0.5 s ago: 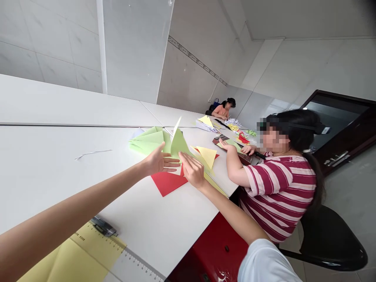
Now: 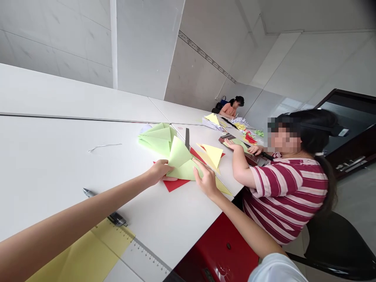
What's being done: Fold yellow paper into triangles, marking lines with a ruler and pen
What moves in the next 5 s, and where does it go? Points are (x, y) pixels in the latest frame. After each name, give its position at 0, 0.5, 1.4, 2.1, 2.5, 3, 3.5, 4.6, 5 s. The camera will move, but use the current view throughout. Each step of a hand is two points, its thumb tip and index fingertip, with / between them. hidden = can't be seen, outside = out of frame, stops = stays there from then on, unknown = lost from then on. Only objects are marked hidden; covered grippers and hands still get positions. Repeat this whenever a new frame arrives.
folded light green paper: (182, 162) (184, 161) (181, 164) (181, 168) (183, 172) (178, 174) (179, 175) (183, 173) (177, 174)
left hand: (177, 161)/(177, 163) (177, 165)/(176, 167) (169, 167)/(166, 170) (167, 177)/(163, 171) (177, 187)/(179, 172) (168, 178)/(169, 165) (174, 192)/(179, 178) (183, 195)/(186, 181) (183, 199)/(185, 184)
right hand: (188, 171)/(188, 163) (177, 172)/(175, 157) (198, 148)/(199, 143) (163, 185)/(159, 170) (169, 193)/(161, 179) (180, 207)/(173, 186) unknown

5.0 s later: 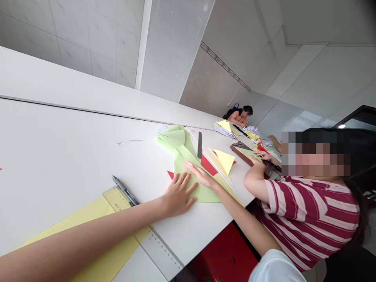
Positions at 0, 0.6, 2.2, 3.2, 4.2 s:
folded light green paper: (193, 174) (193, 176) (194, 176) (216, 166) (216, 166)
grey and black pen: (128, 194) (128, 194) (128, 194) (128, 194) (140, 193)
left hand: (196, 199)/(198, 185) (196, 200)/(198, 183) (180, 198)/(184, 184) unknown
right hand: (188, 170)/(185, 167) (166, 155)/(165, 150) (210, 171)/(209, 169) (189, 174)/(187, 165) (141, 200)/(131, 193)

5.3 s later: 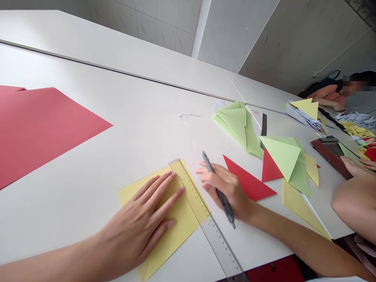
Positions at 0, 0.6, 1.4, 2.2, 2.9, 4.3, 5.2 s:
folded yellow paper square: (163, 217) (163, 217) (163, 217) (163, 217) (163, 217) (165, 199) (168, 206)
clear plastic ruler: (206, 222) (201, 214) (200, 212) (200, 212) (207, 220) (213, 243) (192, 253)
grey and black pen: (219, 190) (209, 210) (209, 208) (209, 208) (214, 204) outside (235, 260)
left hand: (170, 219)/(188, 192) (166, 218)/(187, 189) (169, 219)/(189, 190) (168, 218)/(188, 190) (172, 219)/(191, 191) (162, 202)/(178, 184) (163, 220)/(180, 199)
right hand: (204, 184)/(201, 184) (194, 217)/(196, 207) (192, 218)/(192, 205) (193, 218)/(193, 206) (197, 219)/(198, 204) outside outside/(218, 279)

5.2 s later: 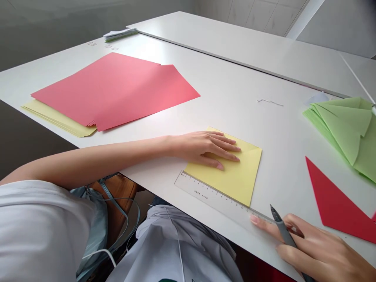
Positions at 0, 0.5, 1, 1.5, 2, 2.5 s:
clear plastic ruler: (235, 210) (234, 211) (234, 213) (224, 201) (223, 202) (231, 212)
grey and black pen: (289, 241) (292, 244) (296, 247) (300, 252) (301, 257) (307, 268)
left hand: (222, 169)/(241, 163) (223, 170)/(240, 162) (221, 184)/(245, 161) (215, 186)/(247, 155) (214, 186)/(245, 155) (217, 181)/(246, 158)

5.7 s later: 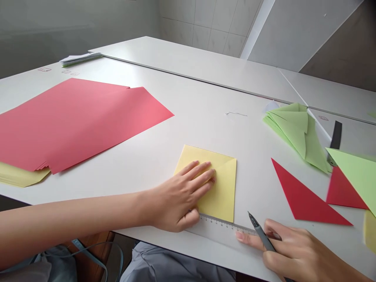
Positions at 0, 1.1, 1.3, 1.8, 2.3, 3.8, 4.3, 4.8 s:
folded yellow paper square: (207, 183) (207, 183) (207, 183) (207, 183) (207, 183) (208, 183) (210, 173) (209, 154)
clear plastic ruler: (223, 233) (225, 227) (225, 226) (225, 225) (227, 222) (228, 237) (235, 224) (235, 186)
grey and black pen: (268, 245) (286, 271) (286, 268) (285, 265) hidden (287, 249) (271, 252) (257, 212)
red paper triangle: (304, 202) (304, 202) (304, 202) (304, 202) (304, 202) (304, 202) (304, 202) (296, 176)
left hand: (198, 213)/(218, 187) (213, 214)/(227, 179) (212, 215)/(226, 179) (213, 213)/(228, 178) (213, 213)/(227, 179) (211, 212)/(219, 191) (204, 177)/(223, 171) (196, 156)/(212, 162)
right hand: outside/(245, 257) (272, 261)/(269, 274) (273, 260)/(271, 273) (270, 256)/(270, 270) unknown

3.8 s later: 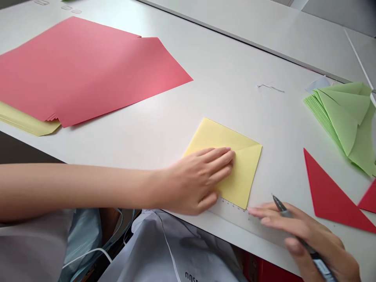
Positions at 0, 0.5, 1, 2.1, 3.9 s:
folded yellow paper square: (222, 161) (225, 151) (227, 130) (226, 125) (226, 125)
clear plastic ruler: (236, 215) (243, 204) (250, 168) (248, 170) (241, 162)
grey and black pen: (305, 242) (278, 236) (271, 199) (274, 199) (286, 197)
red paper triangle: (329, 197) (329, 197) (334, 174) (334, 167) (334, 167)
left hand: (221, 190)/(231, 170) (218, 153)/(240, 151) (212, 129)/(229, 139) (205, 144)/(222, 144) unknown
right hand: (281, 232)/(262, 224) (261, 215)/(254, 218) (263, 180)/(257, 178) (263, 182)/(262, 184) (268, 172)/(265, 170)

